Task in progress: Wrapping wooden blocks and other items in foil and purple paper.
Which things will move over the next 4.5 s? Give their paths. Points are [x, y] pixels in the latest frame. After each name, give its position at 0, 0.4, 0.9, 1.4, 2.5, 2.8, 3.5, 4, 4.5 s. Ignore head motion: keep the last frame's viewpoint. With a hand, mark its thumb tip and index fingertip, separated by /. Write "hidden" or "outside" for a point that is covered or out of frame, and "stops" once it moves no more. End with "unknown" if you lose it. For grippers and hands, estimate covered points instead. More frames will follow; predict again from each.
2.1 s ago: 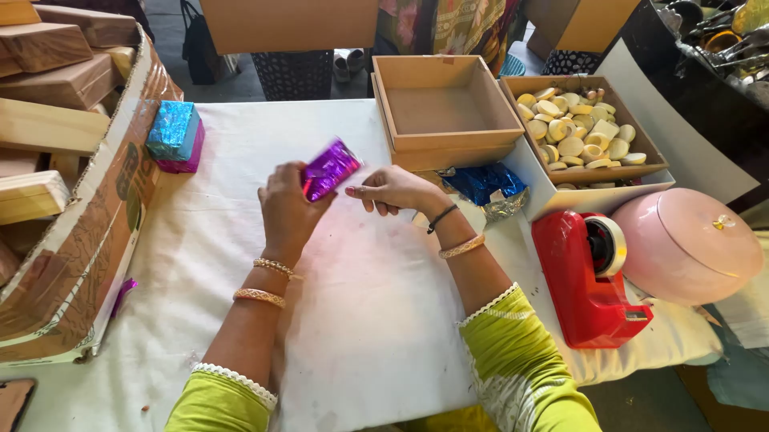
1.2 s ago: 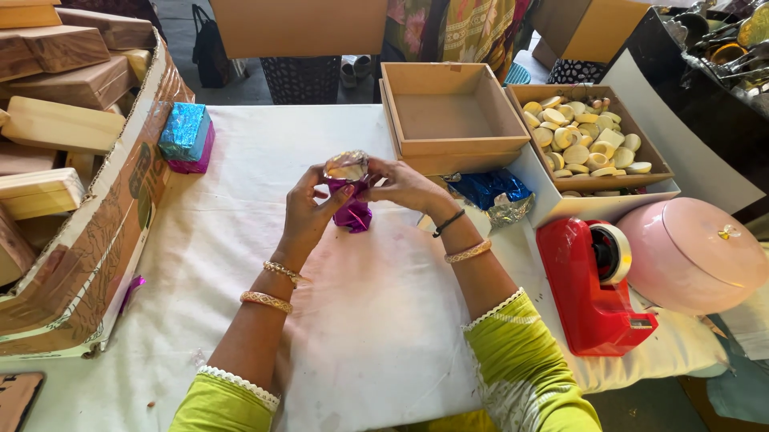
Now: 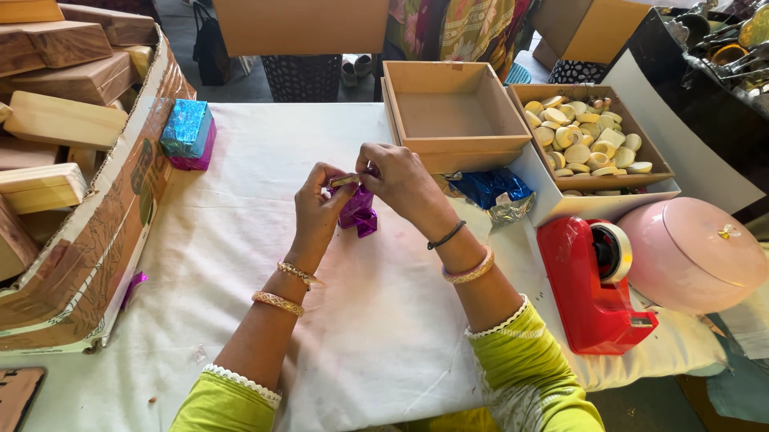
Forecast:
left hand: [353, 182]/[345, 181] [355, 181]/[346, 174] [354, 177]/[329, 165] [350, 181]/[337, 166] [345, 178]/[348, 174] [339, 185]/[354, 184] [337, 177]/[344, 177] [333, 190]/[318, 177] [334, 184]/[326, 185]
right hand: [361, 174]/[365, 166] [358, 178]/[361, 154] [353, 171]/[366, 150] [354, 167]/[367, 146] [358, 174]/[362, 152] [356, 168]/[363, 146] [353, 184]/[355, 166] [352, 183]/[349, 171] [354, 185]/[346, 174]

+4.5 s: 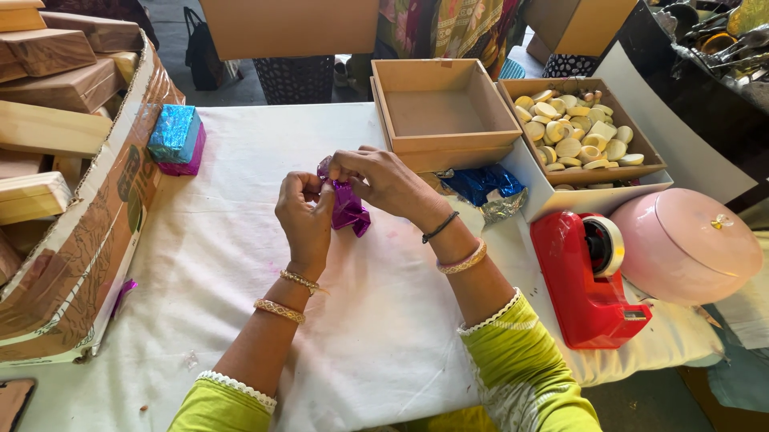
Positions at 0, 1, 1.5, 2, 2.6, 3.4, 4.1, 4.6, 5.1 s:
left hand: [328, 184]/[319, 185] [350, 200]/[339, 175] [363, 213]/[352, 181] [354, 208]/[352, 183] [340, 172]/[325, 150] [336, 160]/[333, 155] [338, 159]/[340, 155] [334, 158]/[338, 160] [340, 172]/[338, 160]
right hand: [347, 184]/[339, 174] [350, 177]/[344, 153] [348, 165]/[343, 149] [363, 144]/[365, 141] [357, 162]/[350, 150] [353, 157]/[349, 152] [354, 156]/[350, 155] [350, 160]/[346, 156] [349, 166]/[347, 161]

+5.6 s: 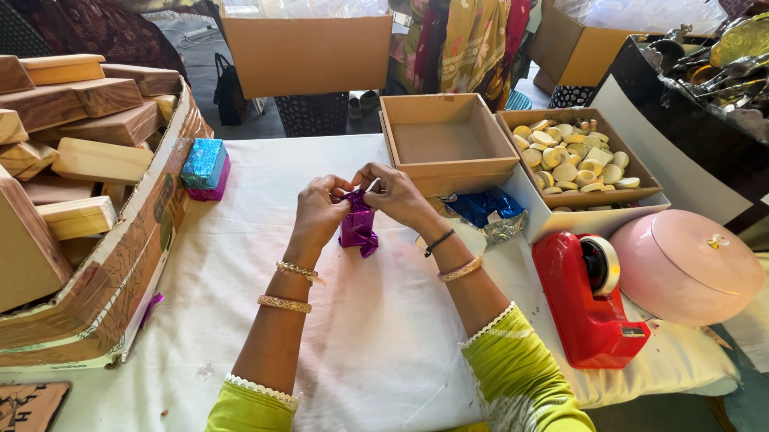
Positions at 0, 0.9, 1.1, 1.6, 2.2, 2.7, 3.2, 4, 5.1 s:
left hand: [350, 199]/[350, 189] [346, 202]/[349, 199] [346, 206]/[347, 202] [354, 225]/[357, 207] [350, 219]/[352, 208] [350, 221]/[359, 201] [353, 224]/[362, 205] [353, 220]/[361, 207] [354, 228]/[361, 209]
right hand: [366, 197]/[357, 185] [358, 215]/[357, 194] [358, 214]/[359, 200] [360, 215]/[363, 207] [370, 205]/[369, 200] [397, 189]/[400, 183] [634, 325]/[641, 318] [633, 326]/[638, 323] [617, 368]/[618, 368]

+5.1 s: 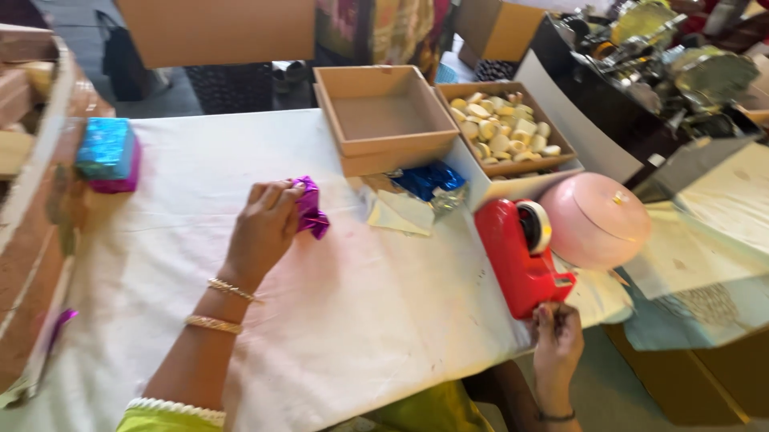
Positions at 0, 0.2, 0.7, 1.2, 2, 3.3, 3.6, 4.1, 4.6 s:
block wrapped in purple foil: [308, 206] [307, 206] [309, 210] [311, 216] [309, 210] [296, 197] [301, 203] [297, 217] [299, 223]
right hand: [543, 312]/[543, 311] [489, 306]/[493, 303] [314, 182]/[326, 182] [302, 184]/[312, 181] [312, 193]/[308, 179] [304, 210]/[298, 176] [306, 197]/[296, 170] [305, 201]/[309, 189] [316, 203]/[312, 193]

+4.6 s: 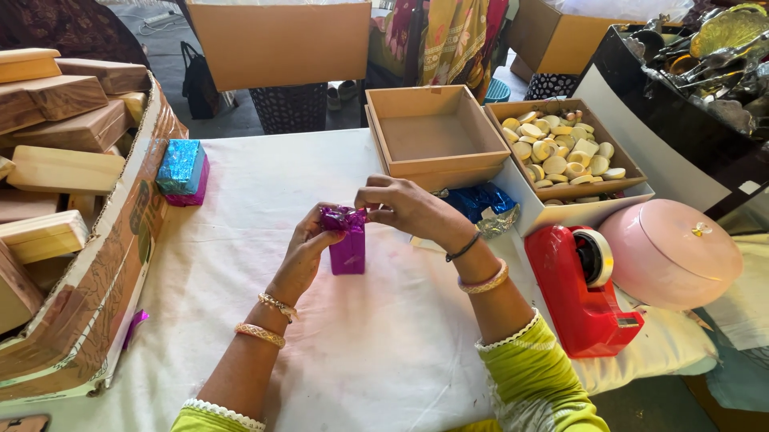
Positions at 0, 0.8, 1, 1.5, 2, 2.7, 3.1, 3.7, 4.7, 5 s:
block wrapped in purple foil: [346, 241] [338, 233] [337, 234] [338, 235] [339, 238] [336, 237] [336, 235] [338, 232] [347, 231] [352, 225]
left hand: [341, 235]/[346, 216] [333, 220]/[330, 210] [334, 218]/[328, 207] [340, 219]/[331, 206] [340, 217]/[333, 215] [325, 214]/[326, 209] [329, 220]/[324, 201] [316, 210]/[312, 198] [337, 223]/[334, 210] [355, 236]/[343, 210]
right hand: [363, 222]/[361, 213] [342, 220]/[343, 198] [341, 214]/[342, 197] [346, 213]/[338, 206] [344, 229]/[345, 204] [335, 228]/[339, 214] [337, 222]/[338, 209] [337, 222]/[339, 208] [341, 219]/[336, 193] [356, 199]/[345, 185]

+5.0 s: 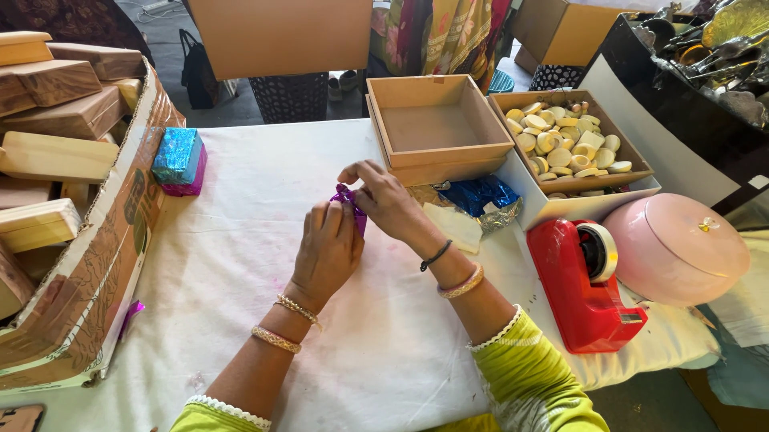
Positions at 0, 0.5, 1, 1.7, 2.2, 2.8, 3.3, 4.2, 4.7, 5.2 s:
left hand: [358, 230]/[347, 203] [354, 230]/[349, 204] [351, 217]/[344, 196] [347, 215]/[339, 198] [346, 217]/[339, 197] [348, 217]/[337, 194] [348, 217]/[338, 192] [346, 213]/[340, 200] [346, 213]/[341, 202] [352, 212]/[349, 199]
right hand: [360, 192]/[349, 178] [346, 192]/[343, 189] [350, 202]/[347, 198] [350, 199]/[348, 191] [342, 209]/[346, 201] [348, 203]/[342, 189] [347, 204]/[353, 198] [355, 211]/[352, 202] [427, 262]/[429, 225] [653, 314]/[651, 306]

